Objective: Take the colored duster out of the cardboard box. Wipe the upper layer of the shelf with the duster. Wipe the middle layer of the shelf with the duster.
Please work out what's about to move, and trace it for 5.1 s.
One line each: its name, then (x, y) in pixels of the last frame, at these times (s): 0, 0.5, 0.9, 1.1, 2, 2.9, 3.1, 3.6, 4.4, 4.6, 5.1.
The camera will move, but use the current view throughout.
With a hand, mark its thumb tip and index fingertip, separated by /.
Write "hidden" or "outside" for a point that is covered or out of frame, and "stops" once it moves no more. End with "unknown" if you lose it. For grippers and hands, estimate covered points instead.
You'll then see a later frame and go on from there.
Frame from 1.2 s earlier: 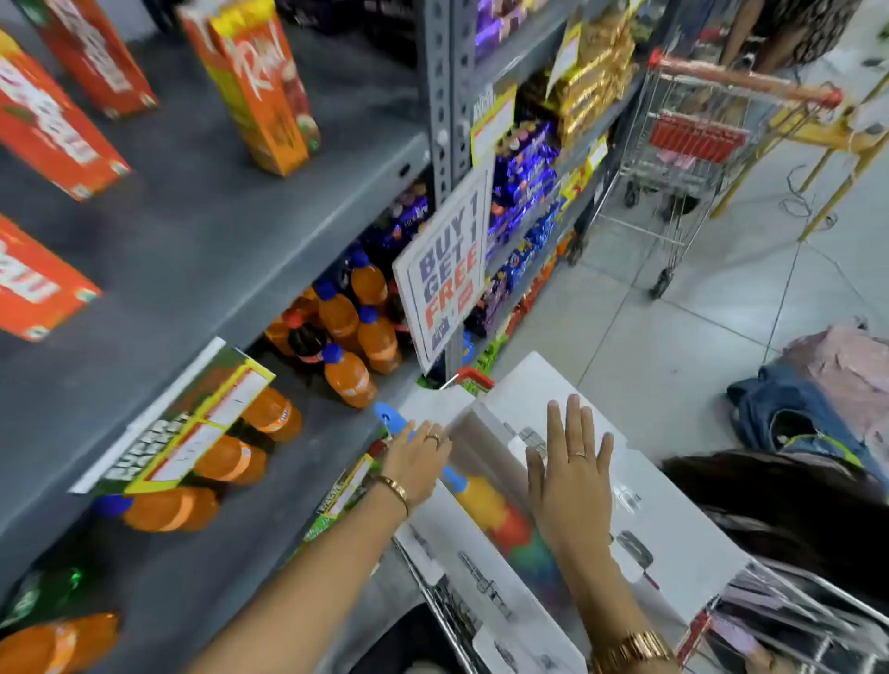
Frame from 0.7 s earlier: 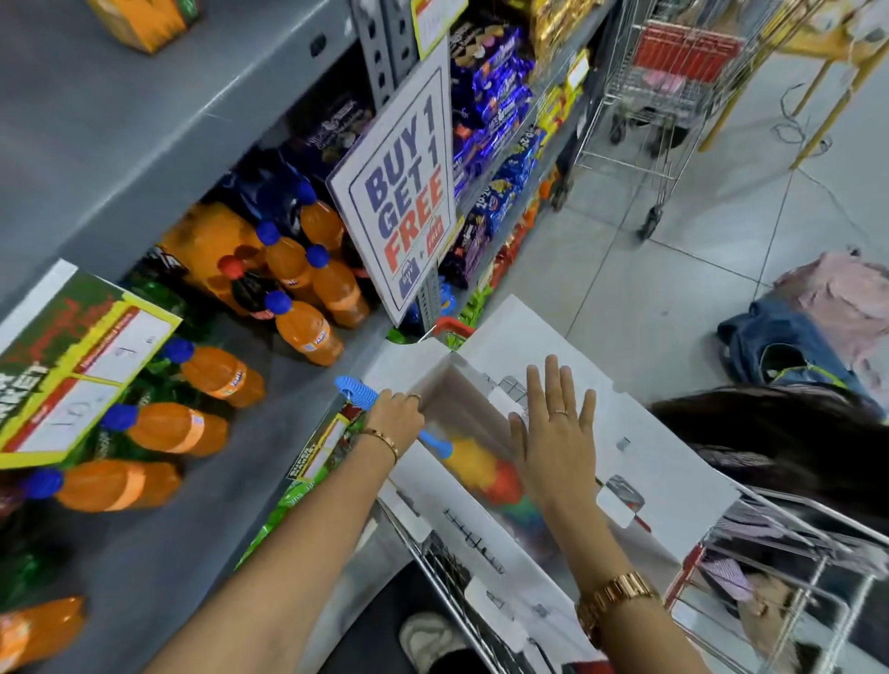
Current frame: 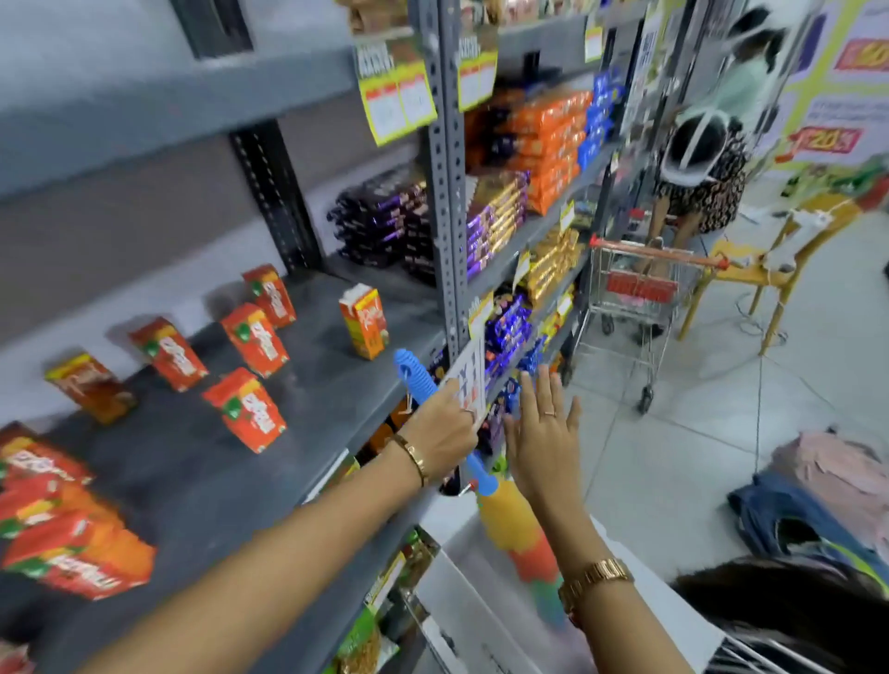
rainbow feather duster with blue handle: (510, 520) (576, 284) hidden outside outside hidden hidden hidden hidden hidden hidden
left hand: (455, 432)/(449, 435) (201, 137)/(174, 125) unknown
right hand: (510, 416)/(527, 376) (403, 23)/outside unknown

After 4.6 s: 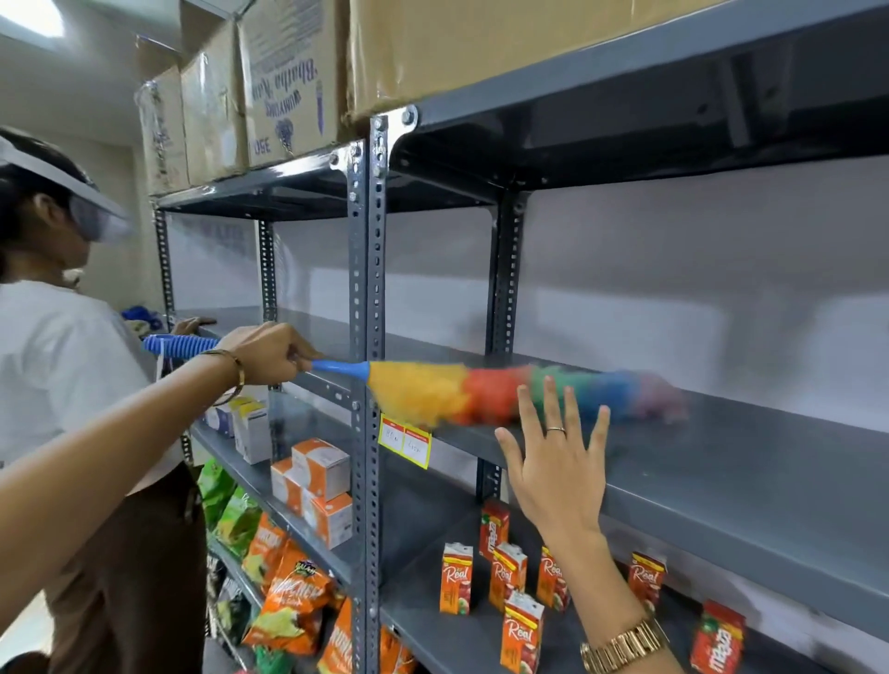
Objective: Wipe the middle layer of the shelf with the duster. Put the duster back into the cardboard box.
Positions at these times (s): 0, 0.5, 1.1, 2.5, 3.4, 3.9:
rainbow feather duster with blue handle: (421, 392) (455, 357) (706, 464) outside hidden hidden
left hand: (302, 358)/(323, 353) (361, 335)/(377, 328) (563, 383)/(574, 383) outside unknown
right hand: (503, 426)/(529, 389) (531, 423)/(561, 389) (763, 479)/(815, 427) unknown

